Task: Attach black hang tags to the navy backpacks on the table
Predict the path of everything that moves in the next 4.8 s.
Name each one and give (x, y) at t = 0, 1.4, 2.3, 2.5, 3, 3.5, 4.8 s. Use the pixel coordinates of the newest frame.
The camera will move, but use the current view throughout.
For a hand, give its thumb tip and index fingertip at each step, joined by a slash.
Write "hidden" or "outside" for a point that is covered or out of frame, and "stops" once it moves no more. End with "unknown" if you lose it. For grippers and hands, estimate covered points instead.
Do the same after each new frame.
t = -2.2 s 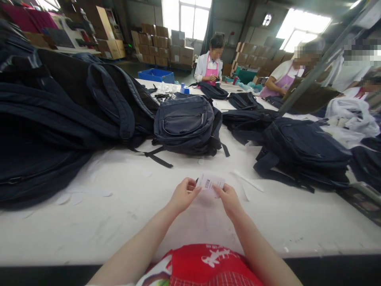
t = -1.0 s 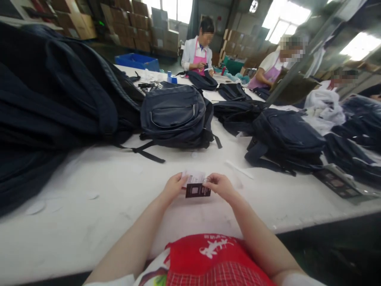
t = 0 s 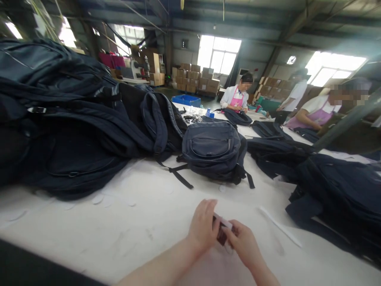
black and white hang tag set: (223, 230) (202, 244) (198, 223) (197, 221) (201, 212) (207, 204) (207, 199)
left hand: (218, 221)/(218, 205) (216, 224)/(219, 233) (207, 199)/(208, 199) (205, 197)/(207, 198) (200, 193)/(204, 190) (205, 201)/(206, 200) (205, 213)/(202, 217)
right hand: (222, 228)/(223, 232) (217, 203)/(208, 205) (206, 184)/(206, 189) (203, 185)/(204, 188) (206, 183)/(203, 184) (209, 185)/(216, 192) (215, 202)/(209, 198)

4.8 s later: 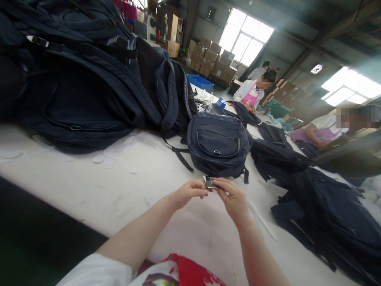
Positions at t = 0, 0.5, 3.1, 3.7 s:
black and white hang tag set: (210, 184) (204, 198) (285, 179) (285, 179)
left hand: (209, 195)/(204, 198) (203, 179)/(206, 177) (197, 179)/(199, 182) (199, 179)/(200, 182)
right hand: (218, 188)/(212, 183) (211, 213)/(201, 204) (295, 194)/(292, 193) (210, 178)/(206, 168)

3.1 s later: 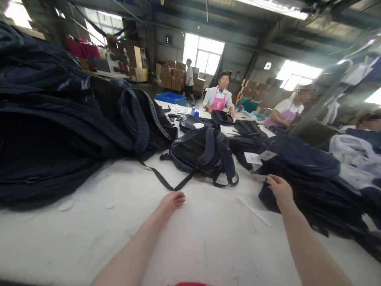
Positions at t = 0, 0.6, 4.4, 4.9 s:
navy backpack: (202, 153) (202, 153) (181, 154) (193, 163)
right hand: (268, 176)/(268, 176) (193, 187)/(187, 178) (207, 164)/(218, 162) (218, 173)/(218, 172)

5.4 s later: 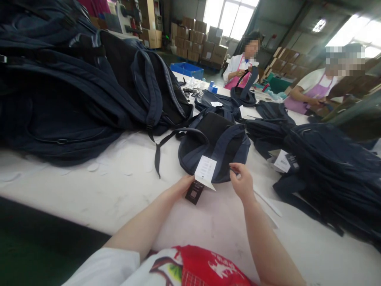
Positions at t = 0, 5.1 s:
navy backpack: (213, 147) (361, 139)
black and white hang tag set: (201, 179) (300, 116)
right hand: (232, 173)/(230, 166) (317, 169)/(315, 170)

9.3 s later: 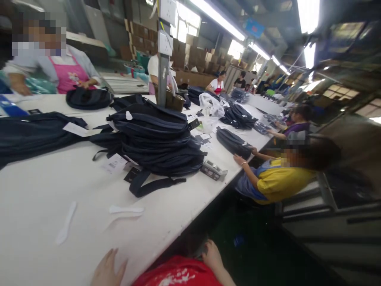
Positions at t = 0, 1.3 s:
left hand: (129, 260)/(123, 250) (209, 149)/(208, 149)
right hand: (206, 254)/(203, 247) (226, 131)/(227, 131)

